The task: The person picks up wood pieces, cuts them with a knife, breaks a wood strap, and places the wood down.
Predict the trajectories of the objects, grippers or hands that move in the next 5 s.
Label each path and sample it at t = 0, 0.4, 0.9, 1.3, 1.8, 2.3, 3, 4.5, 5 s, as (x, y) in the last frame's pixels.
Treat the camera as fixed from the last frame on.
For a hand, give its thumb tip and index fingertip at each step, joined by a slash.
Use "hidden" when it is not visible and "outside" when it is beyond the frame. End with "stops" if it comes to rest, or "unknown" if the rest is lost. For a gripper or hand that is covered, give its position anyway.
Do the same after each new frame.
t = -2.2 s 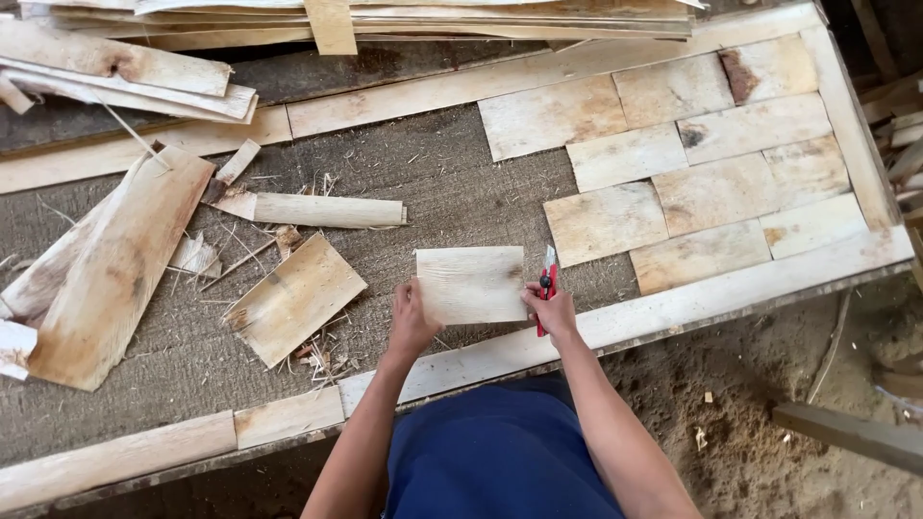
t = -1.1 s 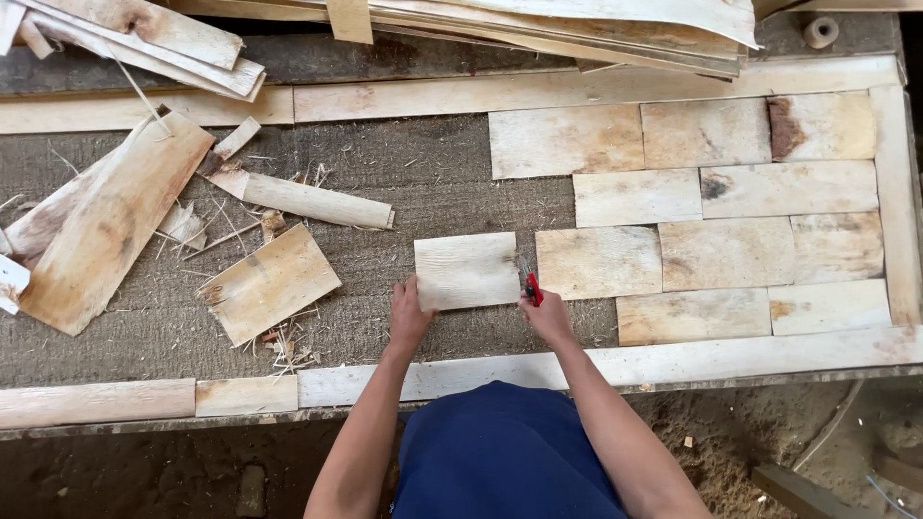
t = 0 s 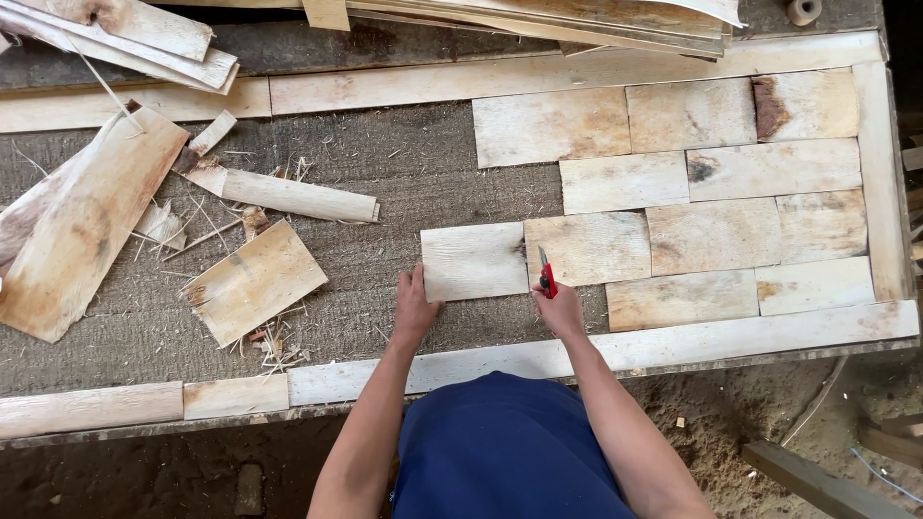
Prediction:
tan veneer piece with a ragged end: (255, 283) (255, 283) (255, 283) (255, 283) (255, 283) (255, 283) (249, 282) (379, 276) (370, 288)
red utility knife: (547, 277) (546, 278) (546, 277) (547, 278) (545, 278) (528, 279) (476, 302) (455, 331) (457, 317)
left hand: (444, 308)/(421, 264) (444, 308)/(422, 266) (444, 306)/(423, 267) (445, 305)/(423, 267) (448, 306)/(425, 268) (350, 296)/(336, 274) (292, 288)/(282, 266) (358, 275)/(342, 246) (324, 294)/(341, 274)
right hand: (532, 295)/(530, 291) (532, 296)/(531, 291) (532, 297)/(530, 292) (532, 297)/(531, 291) (531, 297)/(530, 292) (508, 296)/(509, 293) (456, 315)/(455, 320) (422, 330)/(433, 322) (425, 317)/(430, 311)

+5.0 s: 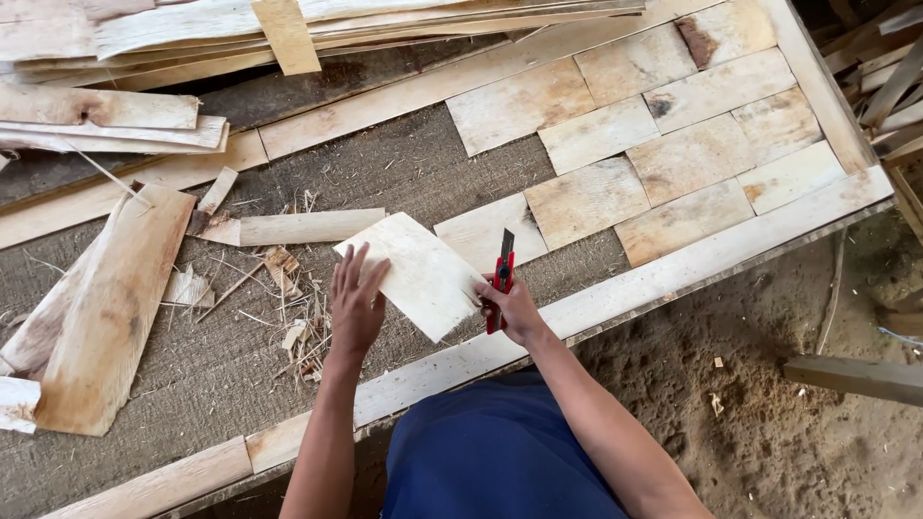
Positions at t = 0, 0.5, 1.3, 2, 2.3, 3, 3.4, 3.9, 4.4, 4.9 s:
tan veneer piece with a ragged end: (415, 274) (410, 269) (389, 297) (371, 269) (372, 277) (369, 277) (369, 277) (350, 252) (378, 281) (367, 281)
red utility knife: (502, 278) (506, 275) (454, 289) (432, 258) (435, 268) (401, 248) (414, 264) (412, 228) (427, 266) (413, 254)
left hand: (376, 289)/(388, 264) (380, 281)/(374, 277) (369, 316)/(362, 315) (355, 290)/(340, 283) (361, 303)/(344, 301) (380, 303)/(360, 268) (359, 303)/(365, 279) (329, 268)/(328, 267) (361, 292)/(341, 283) (368, 275)/(350, 253)
right hand: (473, 287)/(474, 281) (480, 273)/(481, 278) (439, 311)/(439, 304) (417, 283)/(418, 276) (424, 289)/(426, 285) (396, 273)/(408, 267) (406, 286)/(419, 281) (395, 225)/(399, 237) (416, 283)/(423, 278) (401, 257)/(412, 270)

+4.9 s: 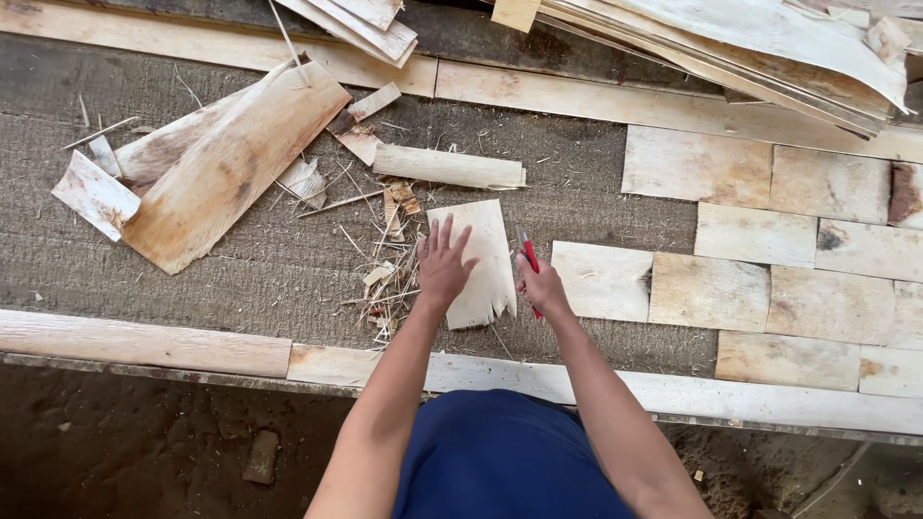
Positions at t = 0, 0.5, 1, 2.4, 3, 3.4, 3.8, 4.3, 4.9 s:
red utility knife: (529, 261) (491, 219) (484, 215) (483, 229) (484, 238) (488, 259) (494, 280) (500, 308) (515, 346)
right hand: (518, 259)/(517, 274) (480, 231)/(494, 240) (472, 227)/(488, 232) (471, 243)/(487, 248) (465, 254)/(485, 259) (476, 273)/(493, 277) (480, 291)/(495, 302) (489, 321)/(502, 327) (509, 361)/(519, 366)

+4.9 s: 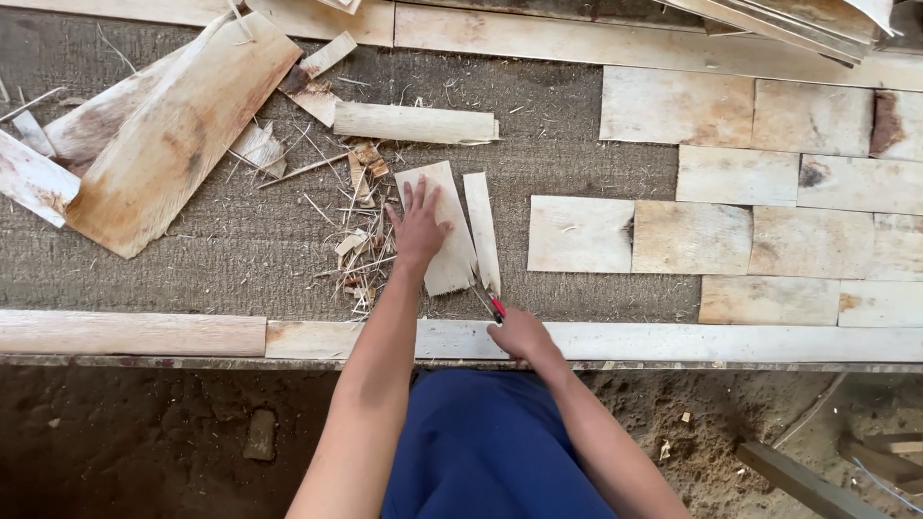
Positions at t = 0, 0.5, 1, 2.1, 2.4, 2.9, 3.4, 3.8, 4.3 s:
tan veneer piece with a ragged end: (437, 229) (436, 230) (439, 235) (431, 214) (432, 210) (434, 223) stops
red utility knife: (496, 308) (503, 254) (507, 234) (509, 230) (499, 252) (496, 249) (490, 236) (467, 229) (476, 269)
narrow pale veneer strip: (482, 231) (479, 223) (464, 216) (358, 99) stops
left hand: (452, 227)/(440, 189) (424, 257)/(435, 244) (412, 266)/(420, 250) (403, 206)/(405, 205) (402, 189)/(406, 192) (431, 236)/(409, 201) (457, 257)/(446, 213) stops
right hand: (491, 324)/(502, 327) (480, 274)/(502, 272) (493, 250)/(499, 248) (500, 210)/(490, 221) (472, 262)/(482, 253) (472, 256)/(480, 250) (475, 233)/(482, 241) (453, 245)/(468, 248) (468, 281)/(481, 286)

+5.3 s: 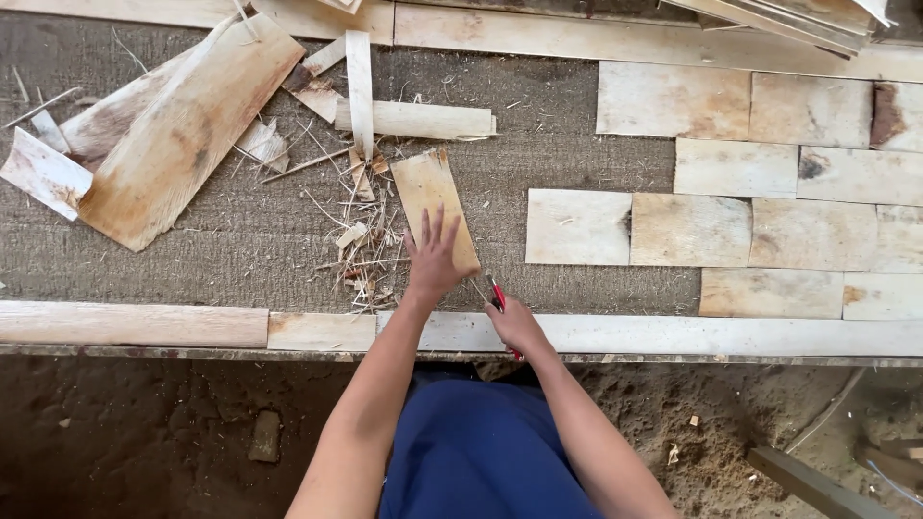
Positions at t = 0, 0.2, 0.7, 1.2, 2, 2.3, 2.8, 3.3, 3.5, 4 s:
tan veneer piece with a ragged end: (436, 215) (436, 213) (431, 207) (489, 259) (588, 293) (605, 291) (633, 299) (643, 293) stops
red utility knife: (499, 301) (511, 304) (529, 299) (603, 269) (679, 285) (711, 312) (724, 317) (732, 305) (730, 304) (723, 301)
left hand: (483, 270)/(461, 216) (470, 281)/(461, 229) (454, 249)/(456, 249) (411, 228)/(413, 225) (535, 265)/(537, 263) (540, 271)/(540, 270) (582, 303)/(569, 283) (587, 303)/(583, 284) stops
right hand: (487, 304)/(493, 314) (494, 310)/(502, 319) (516, 298)/(515, 301) (607, 248)/(582, 251) (649, 291)/(655, 289) (687, 309)/(688, 299) (703, 316)/(706, 307) (715, 307)/(714, 299) (714, 304)/(712, 296) (710, 303)/(706, 294)

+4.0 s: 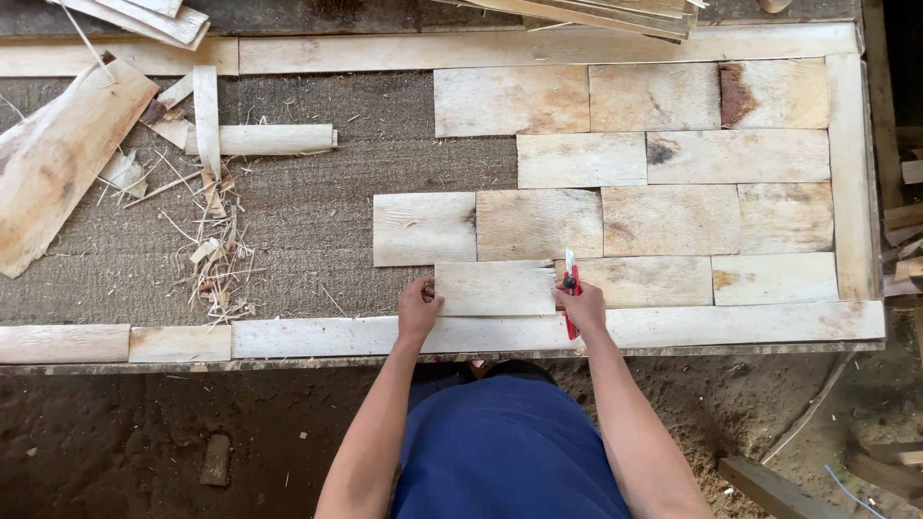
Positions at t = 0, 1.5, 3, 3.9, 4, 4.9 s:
tan veneer piece with a ragged end: (495, 288) (297, 228) stops
red utility knife: (571, 291) (354, 238) (300, 180) (302, 200) (306, 205) (309, 225)
left hand: (443, 301)/(435, 282) (317, 279)/(308, 258) (308, 238)/(297, 196) stops
right hand: (557, 293)/(557, 285) (335, 239)/(341, 249) (289, 196)/(312, 195) (288, 222)/(311, 215) (293, 225)/(317, 218) (295, 244)/(316, 244)

